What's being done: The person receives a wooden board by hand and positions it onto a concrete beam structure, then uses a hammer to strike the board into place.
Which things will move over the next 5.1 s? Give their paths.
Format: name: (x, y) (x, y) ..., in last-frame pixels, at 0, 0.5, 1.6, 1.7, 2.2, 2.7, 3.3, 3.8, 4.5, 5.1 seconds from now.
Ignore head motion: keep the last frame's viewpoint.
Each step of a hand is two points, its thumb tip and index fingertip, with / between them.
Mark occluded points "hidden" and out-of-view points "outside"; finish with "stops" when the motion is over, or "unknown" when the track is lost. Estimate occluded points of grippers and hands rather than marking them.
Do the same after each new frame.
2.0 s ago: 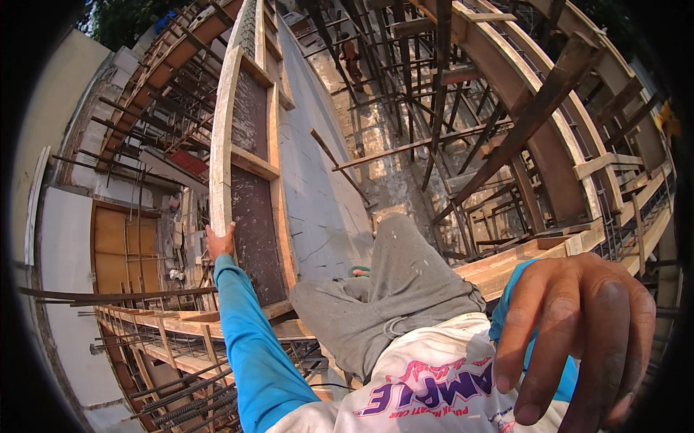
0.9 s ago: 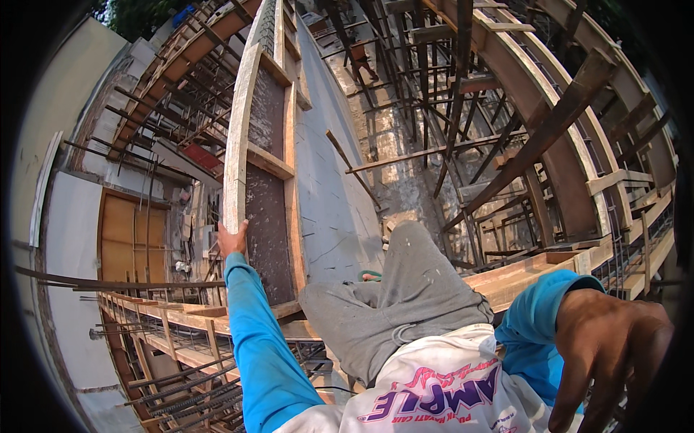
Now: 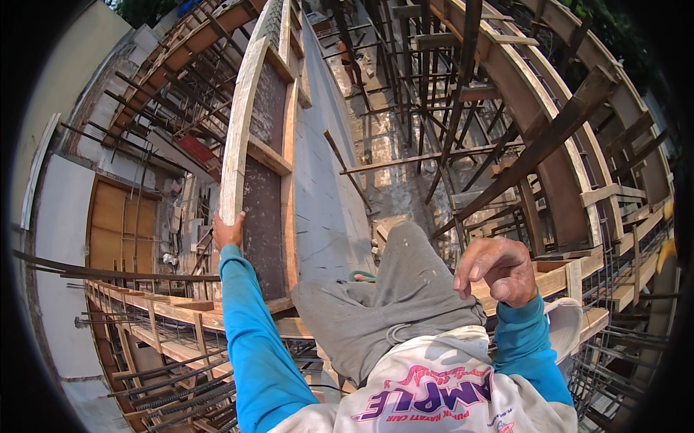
left hand: (242, 215)/(214, 212) (243, 213)/(215, 211) (250, 248)/(218, 240) (252, 259)/(220, 251) (243, 268)/(216, 262) stops
right hand: (496, 290)/(475, 278) (428, 281)/(437, 258) (427, 278)/(436, 255) (426, 277)/(435, 254) (418, 274)/(430, 253) stops

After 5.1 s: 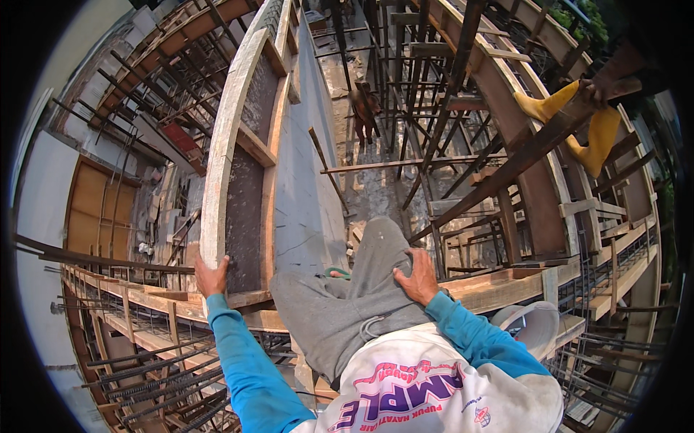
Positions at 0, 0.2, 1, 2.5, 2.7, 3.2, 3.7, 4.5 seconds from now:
timber-framed plywood formwork panel: (248, 145) (248, 146) (250, 145) (246, 146) (241, 146) (238, 150) (235, 151) (236, 162)
left hand: (224, 260)/(196, 253) (225, 259)/(196, 252) (224, 259)/(196, 253) (229, 281)/(205, 274) (231, 285)/(206, 277) (233, 285)/(205, 277) (235, 285)/(207, 278) (205, 324)/(206, 319)

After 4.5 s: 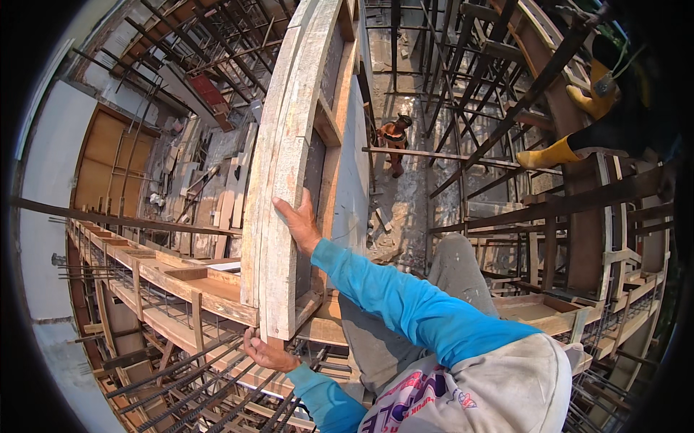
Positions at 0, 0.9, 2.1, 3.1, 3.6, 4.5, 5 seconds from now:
timber-framed plywood formwork panel: (311, 143) (308, 147) (305, 144) (297, 137) (291, 139) (289, 155) (315, 160)
left hand: (251, 340)/(248, 329) (260, 347)/(265, 326) (264, 336)/(249, 333) (277, 344)/(248, 330) (271, 347)/(253, 328) (289, 350)/(266, 334) (310, 351)/(274, 335)
right hand: (275, 200)/(290, 187) (298, 193)/(312, 179) (282, 220)/(286, 211) (269, 205)/(273, 197) (285, 123)/(294, 120) (297, 128)/(297, 120) (323, 132)/(319, 122)

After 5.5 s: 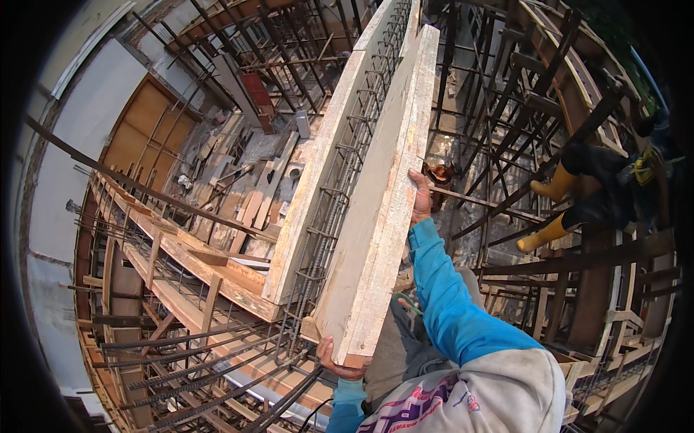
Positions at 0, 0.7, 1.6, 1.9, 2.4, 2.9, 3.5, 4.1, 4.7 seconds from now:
timber-framed plywood formwork panel: (382, 184) (396, 186) (396, 220) (392, 224) (393, 213) (399, 208) (404, 246) (420, 281) (436, 292)
left hand: (373, 360)/(330, 346) (342, 359)/(335, 333) (338, 339)/(344, 330) (330, 324)/(344, 312) (329, 319)/(338, 311) (330, 326)/(341, 315) (320, 371)/(334, 357) (326, 397)/(342, 376) (323, 394)/(335, 367)
right hand: (411, 171)/(398, 162) (424, 174)/(411, 169) (435, 169)/(422, 170) (435, 167)/(423, 168) (423, 153)/(415, 155) (429, 153)/(423, 159) (441, 166)/(427, 167) (476, 206)/(454, 203) (496, 235)/(479, 227)

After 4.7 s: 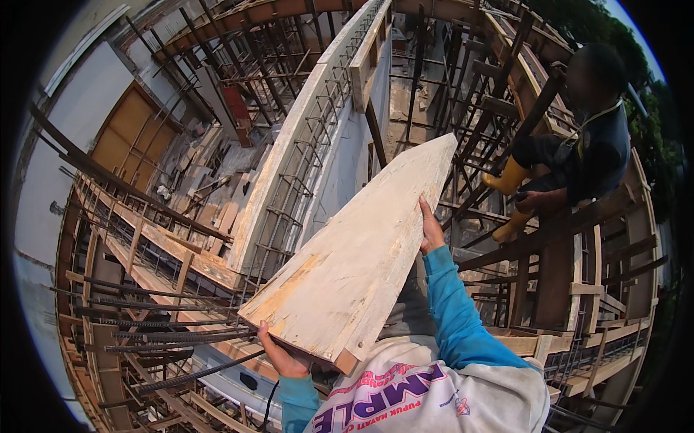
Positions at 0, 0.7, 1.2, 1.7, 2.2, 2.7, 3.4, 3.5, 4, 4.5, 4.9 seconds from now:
timber-framed plywood formwork panel: (363, 240) (370, 257) (365, 259) (370, 262) (364, 274) (338, 295) (336, 289) (346, 284) (365, 264) (380, 264) (380, 262)
left hand: (262, 325)/(277, 307) (266, 281)/(283, 267) (285, 298)/(296, 280) (302, 326)/(308, 301) (312, 341)/(319, 315) (313, 321)/(320, 293) (311, 315)/(318, 291) (311, 311)/(317, 287) (299, 311)/(305, 288) (307, 349)/(314, 322) (306, 352)/(312, 326)
right hand: (422, 198)/(410, 196) (436, 234)/(423, 234) (441, 234)/(425, 233) (444, 237)/(426, 234) (447, 238)/(425, 236) unknown

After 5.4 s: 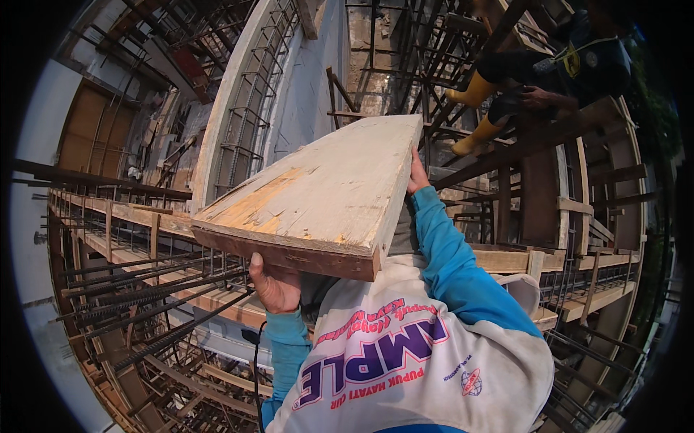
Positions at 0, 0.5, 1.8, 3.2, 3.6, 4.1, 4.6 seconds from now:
timber-framed plywood formwork panel: (331, 186) (328, 184) (326, 196) (317, 181) (301, 135) (251, 121) (246, 130)
left hand: (253, 258)/(261, 231) (252, 253)/(258, 227) (278, 268)/(284, 239) (228, 239)/(238, 216) (176, 176)/(197, 167) (134, 189)/(146, 169) (121, 163)/(132, 151)
right hand: (413, 146)/(393, 144) (410, 143)/(390, 144) (410, 145)/(387, 150) (411, 142)/(397, 141) (415, 124)/(405, 125) (387, 85)/(377, 82) (232, 145)/(225, 133)

